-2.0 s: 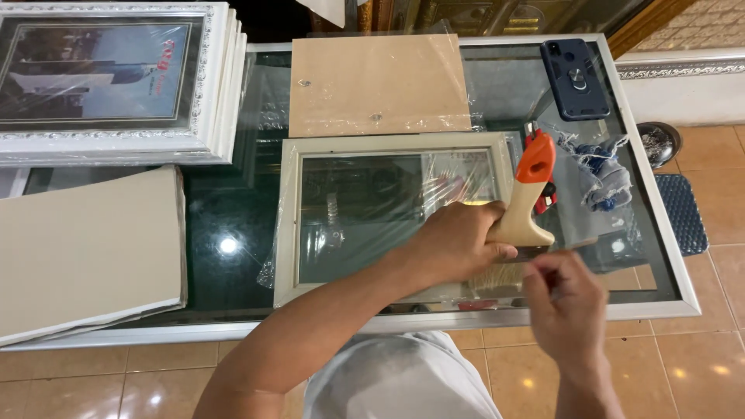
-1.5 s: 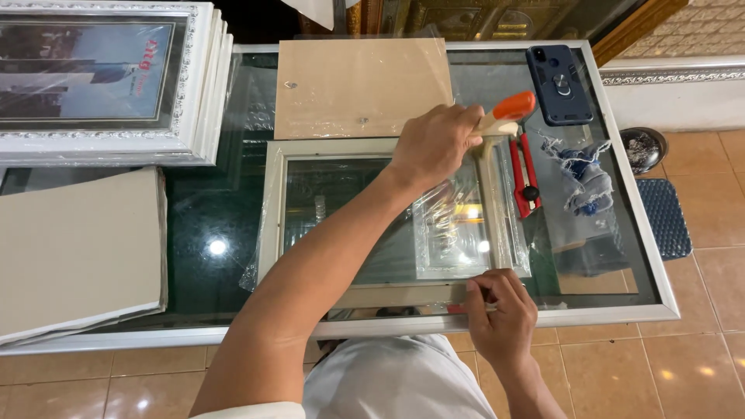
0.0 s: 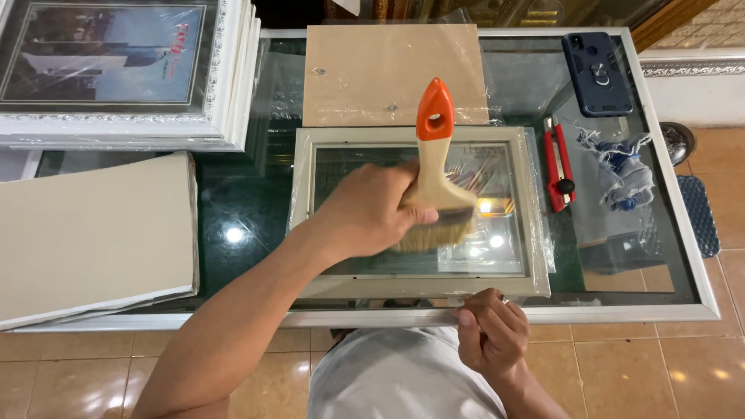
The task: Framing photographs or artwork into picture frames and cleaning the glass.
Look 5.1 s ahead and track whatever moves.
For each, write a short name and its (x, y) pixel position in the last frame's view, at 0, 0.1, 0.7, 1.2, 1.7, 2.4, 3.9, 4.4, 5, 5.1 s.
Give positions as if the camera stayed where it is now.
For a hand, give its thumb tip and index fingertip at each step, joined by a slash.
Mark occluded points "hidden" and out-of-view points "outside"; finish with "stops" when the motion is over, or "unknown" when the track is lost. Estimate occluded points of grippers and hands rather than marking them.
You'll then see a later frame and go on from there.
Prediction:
paintbrush with orange-tipped handle: (434, 180) (424, 141) (410, 190) (383, 162) (376, 191) (351, 135) (386, 220) (561, 204) (450, 182) (503, 185)
left hand: (435, 218)/(425, 192) (423, 182)/(414, 157) (408, 210)/(407, 186) (390, 200)/(379, 180) (366, 204)/(369, 186) (352, 154)/(347, 142) (312, 219)/(306, 185) (312, 220)/(301, 186) (308, 225)/(296, 189) (309, 225)/(295, 189)
right hand: (463, 302)/(459, 309) (442, 303)/(440, 307) (395, 300)/(398, 303) (393, 296)/(397, 300) (363, 301)/(370, 300) (361, 298)/(364, 295) (366, 226)/(363, 187) (539, 210)/(545, 169) (427, 186)/(422, 155) (478, 189)/(473, 157)

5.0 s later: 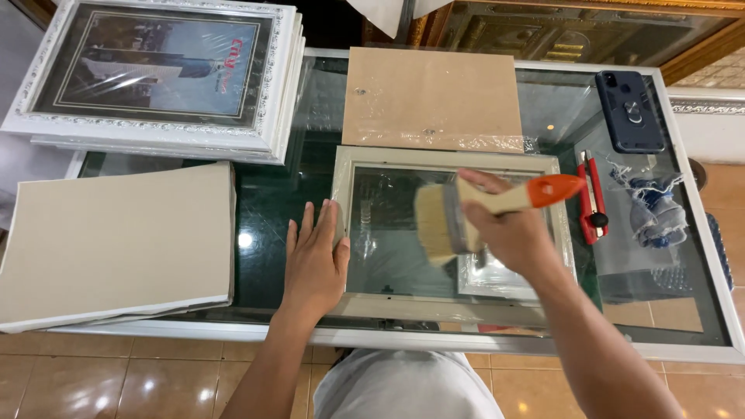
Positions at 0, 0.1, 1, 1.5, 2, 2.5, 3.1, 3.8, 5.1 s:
paintbrush with orange-tipped handle: (489, 205) (542, 211) (467, 163) (603, 175) (389, 140) (414, 269) (406, 217) (480, 177) (373, 244)
left hand: (344, 238)/(332, 203) (344, 239)/(332, 203) (344, 239)/(331, 203) (362, 267)/(325, 216) (391, 327)/(322, 232) (390, 323)/(328, 232) (393, 324)/(328, 232) (393, 324)/(326, 234) (388, 325)/(320, 233)
right hand: (466, 208)/(461, 177) (516, 213)/(511, 182) (449, 162)/(447, 135) (592, 173)/(608, 156) (369, 145)/(369, 116) (401, 269)/(397, 228) (406, 229)/(412, 186) (487, 185)/(501, 176) (373, 264)/(369, 239)

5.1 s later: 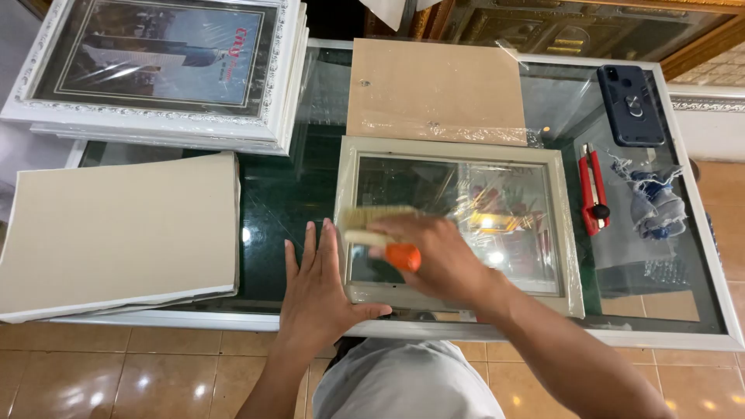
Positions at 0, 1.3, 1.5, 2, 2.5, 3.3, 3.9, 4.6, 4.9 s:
paintbrush with orange-tipped handle: (378, 236) (492, 246) (550, 281) (553, 283) (508, 319) (499, 234) (359, 210) (432, 196) (344, 155)
left hand: (391, 317)/(324, 225) (450, 314)/(394, 226) (460, 315)/(409, 227) (496, 315)/(464, 228) (508, 345)/(529, 276) (518, 234)/(513, 230) (386, 211)/(382, 202) (448, 202)/(444, 194) (368, 183)/(366, 181)
right hand: (378, 256)/(374, 231) (487, 254)/(480, 228) (540, 294)/(516, 274) (548, 290)/(536, 262) (502, 343)/(512, 293) (582, 235)/(596, 201) (582, 238)/(592, 204) (577, 237)/(601, 204) (572, 238)/(596, 205)

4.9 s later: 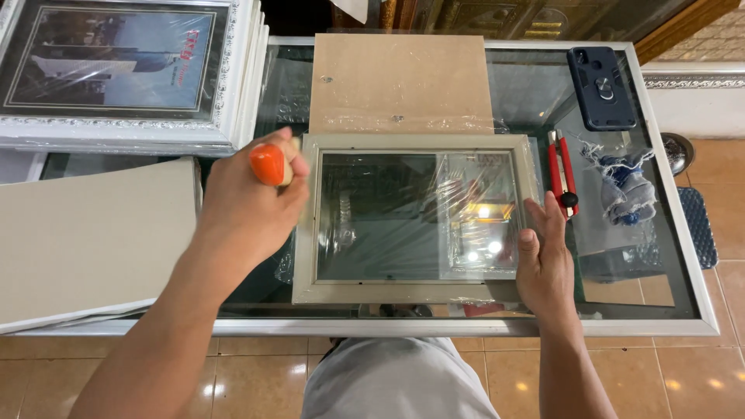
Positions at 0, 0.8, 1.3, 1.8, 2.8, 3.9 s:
paintbrush with orange-tipped handle: (279, 158) (295, 154) (386, 284) (325, 172) (351, 293) (490, 302)
left hand: (307, 185)/(305, 183) (315, 152)/(308, 143) (390, 311)/(393, 268) (337, 295)/(283, 230) (341, 300)/(294, 239) (340, 304)/(294, 241)
right hand: (525, 230)/(553, 194) (522, 226)/(555, 197) (382, 318)/(377, 248) (331, 185)/(317, 160) (361, 295)/(338, 268) (461, 319)/(451, 282)

